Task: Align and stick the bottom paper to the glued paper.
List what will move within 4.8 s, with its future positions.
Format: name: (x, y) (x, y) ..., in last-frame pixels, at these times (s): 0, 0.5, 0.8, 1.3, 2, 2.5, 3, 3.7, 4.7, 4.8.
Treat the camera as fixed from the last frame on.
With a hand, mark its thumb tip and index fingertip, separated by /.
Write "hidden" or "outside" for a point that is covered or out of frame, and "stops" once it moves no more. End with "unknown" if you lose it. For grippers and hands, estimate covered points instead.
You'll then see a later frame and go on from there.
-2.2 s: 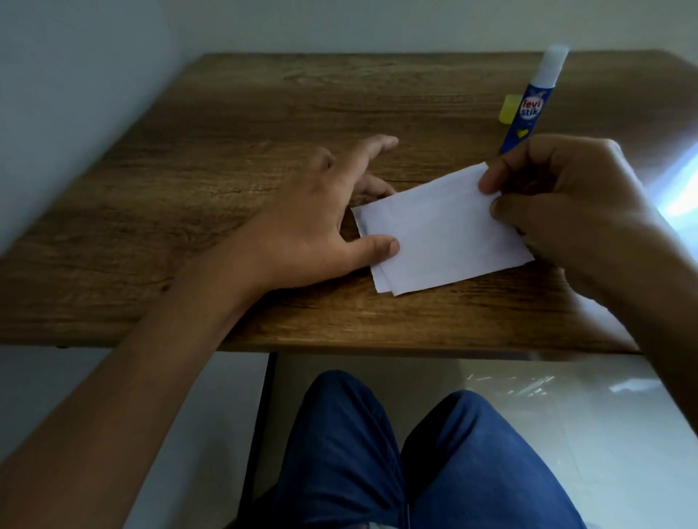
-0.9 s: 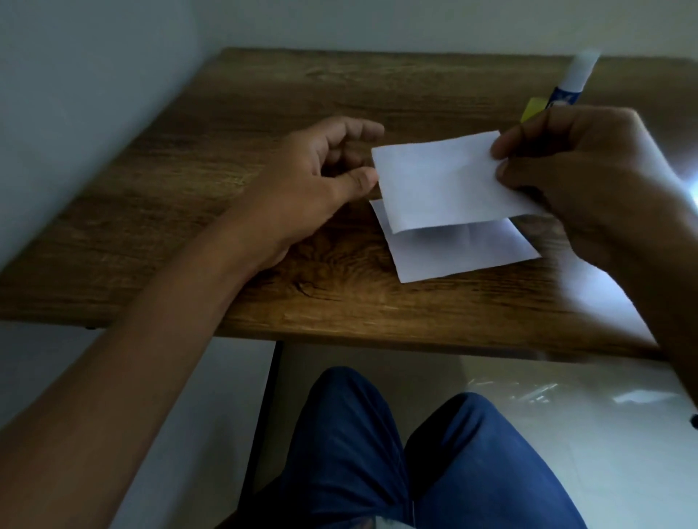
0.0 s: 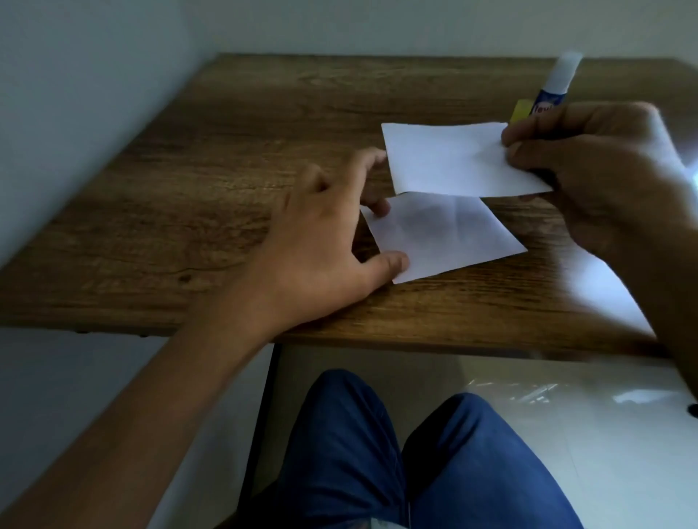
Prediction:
white paper sheet: (460, 159) (443, 198) (451, 200) (443, 213) (437, 223) (436, 227) (435, 232) (420, 238) (430, 225) (441, 233)
white paper sheet: (442, 233) (436, 255) (442, 252) (443, 263) (458, 263) (487, 262) (498, 259) hidden hidden hidden
left hand: (417, 257)/(396, 140) (401, 255)/(334, 96) (394, 242)/(334, 92) (362, 240)/(328, 110) (377, 244)/(334, 109) (398, 252)/(346, 114) (388, 233)/(352, 115) (406, 266)/(364, 124) (400, 266)/(369, 138) (402, 255)/(386, 148)
right hand: (498, 154)/(500, 138) (482, 176)/(482, 168) (488, 177)/(487, 171) (476, 187)/(473, 176) (470, 189)/(469, 182) (466, 193)/(467, 185) (465, 206)/(462, 200) (400, 199)/(400, 178) (414, 234)/(428, 204) (413, 216)/(434, 204)

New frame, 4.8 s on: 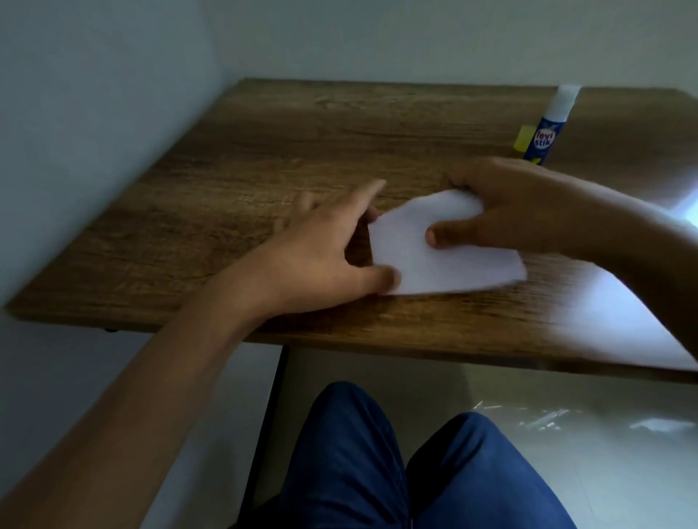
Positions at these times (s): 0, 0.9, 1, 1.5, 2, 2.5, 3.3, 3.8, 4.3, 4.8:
white paper sheet: (445, 249) (403, 184) (403, 170) (403, 162) (411, 169) (405, 173) (392, 186) (424, 189) (402, 159) (418, 164)
left hand: (408, 269)/(394, 169) (428, 129)/(418, 146) (413, 119)/(409, 131) (386, 112)/(389, 118) (408, 122)/(411, 134) (397, 117)/(390, 135) (422, 117)/(421, 133) (426, 123)/(424, 142) (412, 113)/(408, 124) (408, 126)/(414, 134)
right hand: (419, 232)/(439, 222) (422, 106)/(420, 128) (432, 109)/(431, 131) (443, 99)/(439, 114) (423, 109)/(425, 128) (422, 110)/(424, 127) (415, 114)/(419, 132) (420, 106)/(422, 127) (423, 110)/(425, 129) (438, 94)/(434, 124)

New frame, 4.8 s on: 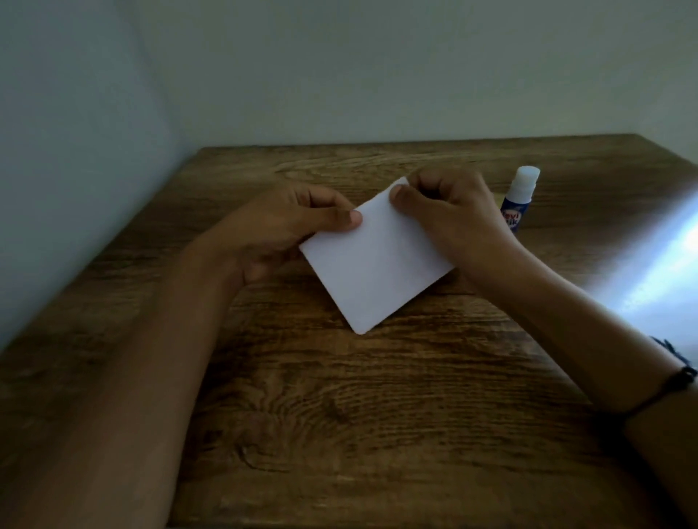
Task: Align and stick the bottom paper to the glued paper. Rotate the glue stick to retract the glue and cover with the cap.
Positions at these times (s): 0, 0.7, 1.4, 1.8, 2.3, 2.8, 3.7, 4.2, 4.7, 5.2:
white paper sheet: (377, 257) (344, 242) (340, 206) (346, 198) (375, 266) (403, 286) stops
blue glue stick: (514, 212) (514, 212) (514, 212) (514, 212) (514, 212) (514, 212) (450, 168) (457, 171) stops
left hand: (360, 222)/(369, 227) (349, 180)/(352, 189) (312, 175)/(314, 173) (312, 192)/(325, 169) (340, 265)/(348, 249) (500, 214)/(468, 162) (462, 165)/(469, 162) (466, 171)/(476, 165) (462, 169)/(478, 176) (464, 163)/(480, 167)
right hand: (392, 180)/(391, 212) (385, 188)/(386, 215) (386, 204)/(385, 194) (374, 206)/(378, 198) (400, 273)/(395, 261) (566, 228)/(564, 212) (474, 197)/(443, 212) (473, 200)/(443, 220) (473, 208)/(439, 225) (473, 209)/(449, 214)

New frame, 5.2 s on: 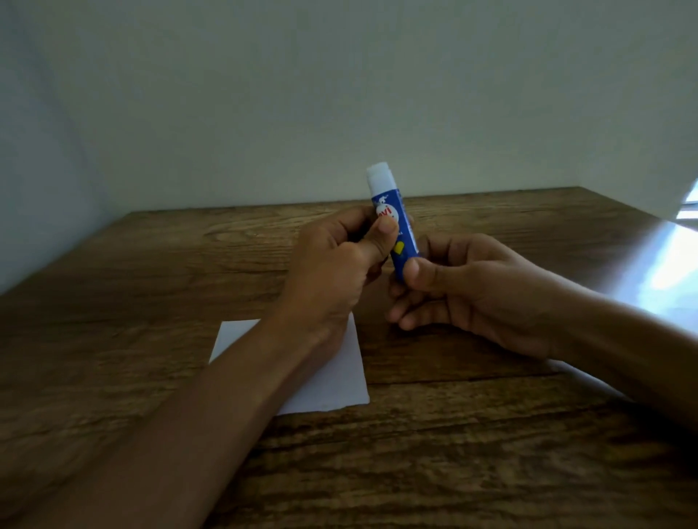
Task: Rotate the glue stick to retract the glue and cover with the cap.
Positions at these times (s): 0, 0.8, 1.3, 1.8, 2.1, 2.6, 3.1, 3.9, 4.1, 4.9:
right hand: (409, 268)/(385, 275) (407, 284)/(385, 276) (413, 247)/(376, 279) (410, 259)/(375, 281) (400, 275)/(379, 283) (411, 274)/(374, 283) (414, 269)/(375, 287) (415, 265)/(377, 289) (405, 288)/(379, 282) (419, 267)/(383, 279)

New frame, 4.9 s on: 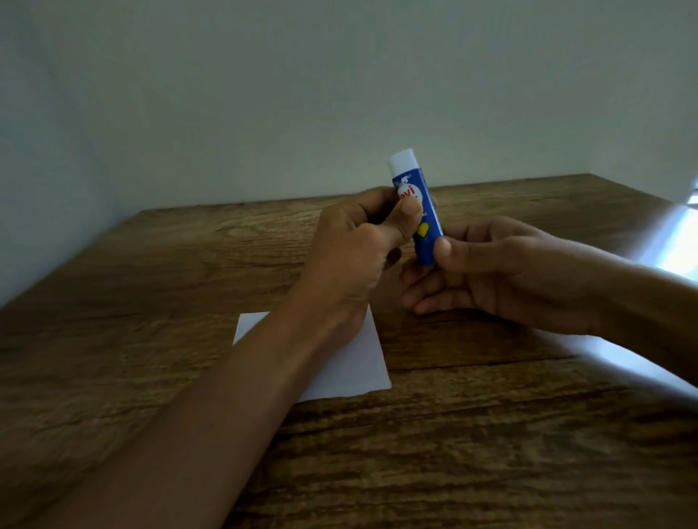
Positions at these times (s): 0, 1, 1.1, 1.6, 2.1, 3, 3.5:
blue glue stick: (417, 207) (420, 213) (420, 214) (414, 229) (431, 235) (450, 242) (452, 249)
yellow glue stick cap: hidden hidden hidden (458, 253) (459, 237) (463, 196) (463, 203)
left hand: (422, 199)/(442, 206) (421, 202)/(444, 211) (419, 203)/(444, 210) (426, 210)/(433, 217) (444, 223)/(443, 219) (466, 236)/(454, 225) (467, 241)/(458, 227)
right hand: (438, 254)/(400, 268) (436, 262)/(400, 272) (431, 269)/(399, 274) (473, 256)/(425, 234) (486, 207)/(451, 208) (459, 202)/(447, 169) (452, 207)/(438, 186)

